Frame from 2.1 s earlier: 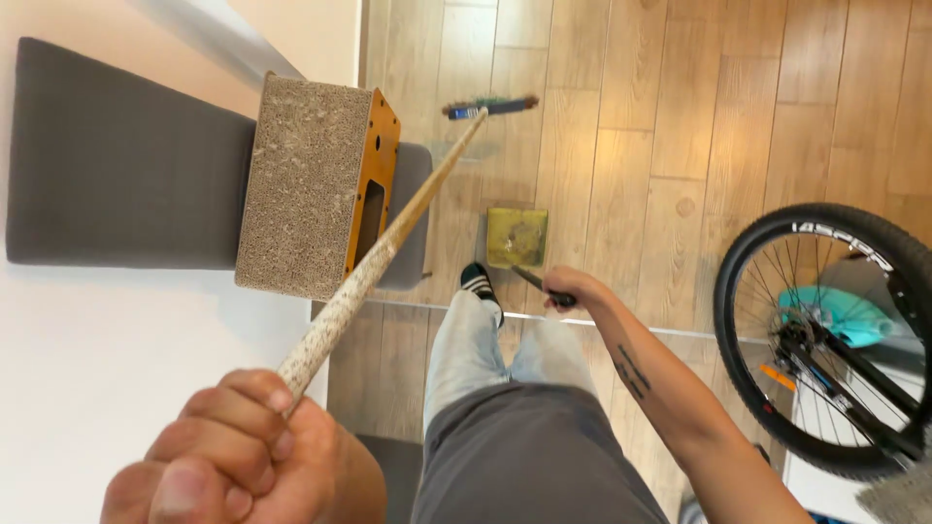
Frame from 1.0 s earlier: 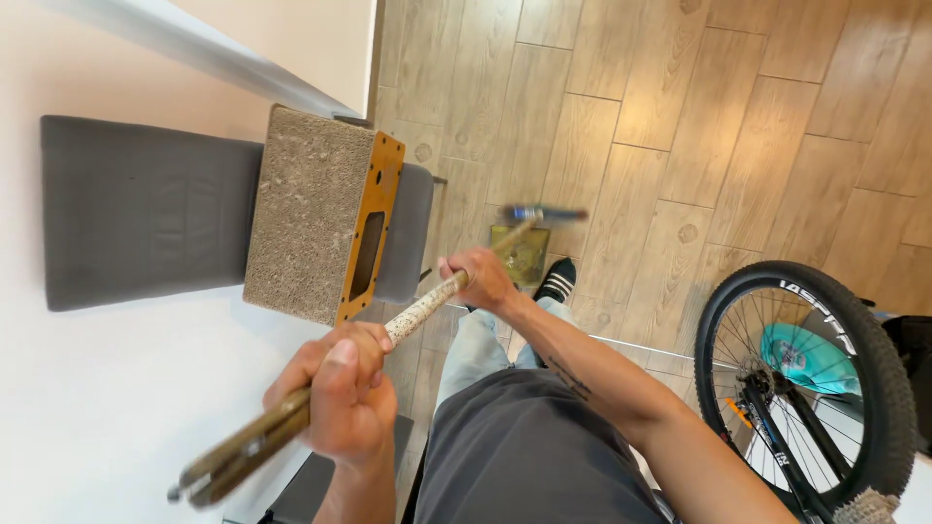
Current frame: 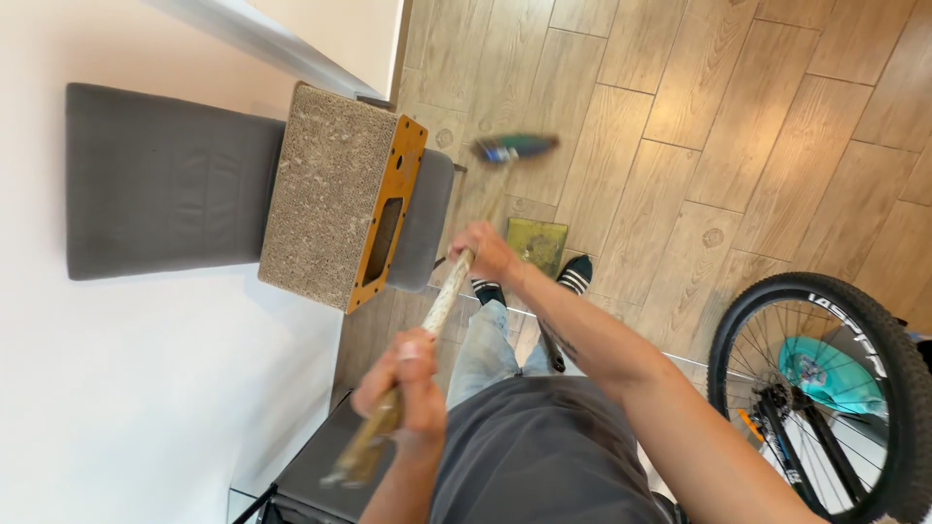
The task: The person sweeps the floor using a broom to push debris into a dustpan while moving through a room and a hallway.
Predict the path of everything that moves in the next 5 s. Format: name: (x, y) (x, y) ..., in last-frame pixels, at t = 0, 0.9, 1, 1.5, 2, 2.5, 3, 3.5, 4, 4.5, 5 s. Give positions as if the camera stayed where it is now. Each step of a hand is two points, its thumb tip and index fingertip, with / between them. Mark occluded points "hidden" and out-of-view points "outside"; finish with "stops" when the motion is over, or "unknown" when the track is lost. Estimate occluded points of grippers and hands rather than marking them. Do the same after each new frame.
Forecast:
broom with wooden handle and blue head: (460, 272) (531, 224) (527, 180) outside outside outside outside outside outside outside outside
yellow-green dustpan with long black handle: (537, 249) (578, 205) (587, 171) (587, 51) outside outside outside outside outside outside outside
left hand: (421, 339)/(433, 341) (287, 370)/(307, 431) (265, 332)/(305, 383) outside outside outside outside outside outside outside outside
right hand: (454, 260)/(458, 259) (574, 272)/(576, 273) (582, 247)/(586, 249) (579, 112)/(582, 115) outside outside outside outside (589, 63)/(589, 72) outside outside

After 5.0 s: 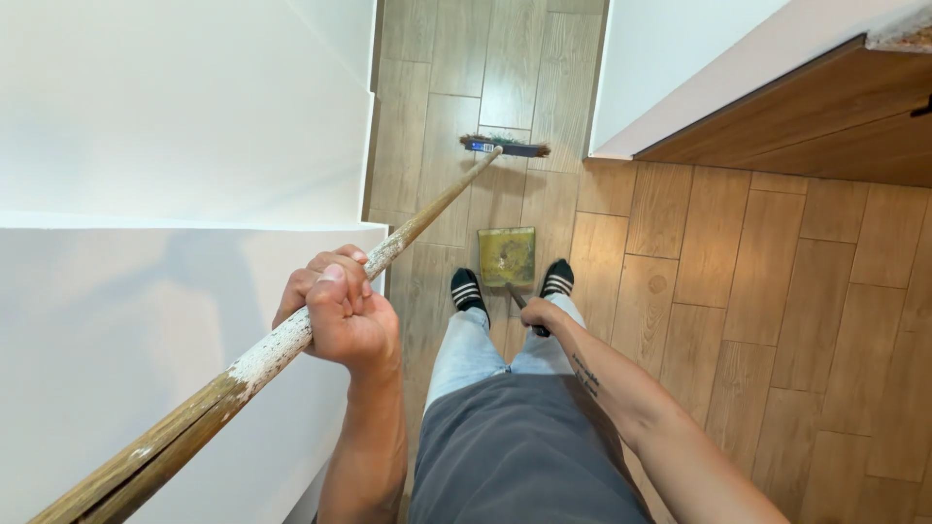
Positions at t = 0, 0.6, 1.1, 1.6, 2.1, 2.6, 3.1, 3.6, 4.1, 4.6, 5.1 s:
broom with wooden handle and blue head: (384, 253) (485, 208) (439, 151) (410, 237) (426, 158) outside outside outside outside outside outside
yellow-green dustpan with long black handle: (507, 261) (505, 71) (505, 71) (505, 71) (547, 194) (501, 18) outside outside outside stops
left hand: (330, 280)/(336, 315) (479, 199)/(485, 219) (436, 157)/(444, 173) (358, 197)/(363, 224) (358, 167)/(367, 202) outside outside outside outside outside outside
right hand: (524, 321)/(529, 321) (473, 194)/(489, 205) (424, 142)/(439, 147) (451, 242)/(460, 226) (535, 288)/(535, 293) (512, 159)/(512, 161) (493, 35)/(491, 42) outside outside outside outside

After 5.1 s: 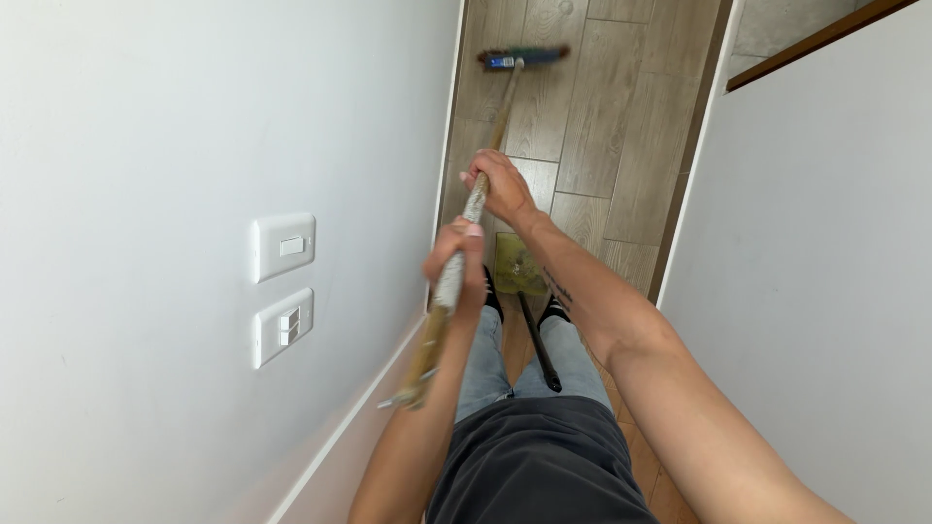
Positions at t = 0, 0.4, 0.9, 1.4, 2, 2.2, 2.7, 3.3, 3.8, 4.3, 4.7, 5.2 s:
broom with wooden handle and blue head: (475, 204) (435, 291) (389, 267) outside outside outside outside outside outside outside outside outside
yellow-green dustpan with long black handle: (514, 266) (514, 266) (529, 259) (567, 137) (574, 104) (583, 87) (583, 87) (583, 87) (583, 87) (583, 87) (583, 87) (579, 63)
left hand: (472, 226)/(477, 240) (399, 281)/(401, 310) (310, 261)/(302, 312) outside/(282, 49) outside outside outside outside outside outside outside outside
right hand: (464, 176)/(477, 180) (452, 280)/(463, 269) (530, 330)/(528, 336) (550, 202)/(552, 204) (546, 126)/(548, 134) (579, 31)/(636, 1) outside outside outside outside outside (547, 135)/(544, 145)

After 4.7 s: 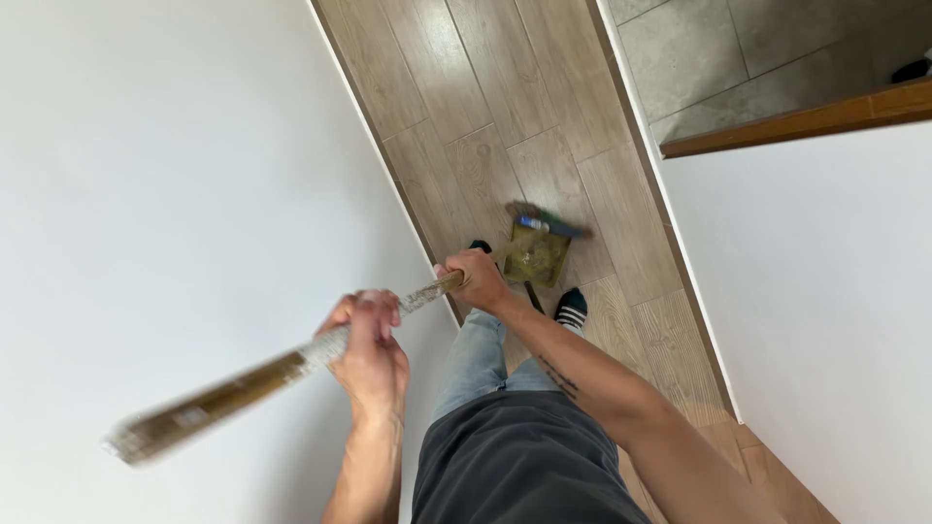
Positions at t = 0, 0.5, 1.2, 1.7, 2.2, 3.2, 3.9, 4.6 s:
broom with wooden handle and blue head: (419, 298) (291, 294) (183, 148) (399, 149) (301, 128) outside outside outside
yellow-green dustpan with long black handle: (536, 258) (528, 250) (467, 177) (431, 93) (468, 164) (476, 140) (476, 134) (480, 134)
left hand: (376, 307)/(368, 341) (179, 299)/(181, 351) (109, 189)/(134, 230) (361, 138)/(381, 166) (235, 127)/(266, 149) outside outside outside
right hand: (437, 271)/(459, 278) (541, 344)/(543, 351) (503, 244)/(509, 251) (390, 149)/(410, 154) (505, 231)/(512, 229) (507, 136)/(507, 131) (514, 113)/(512, 111) (519, 118)/(517, 118)

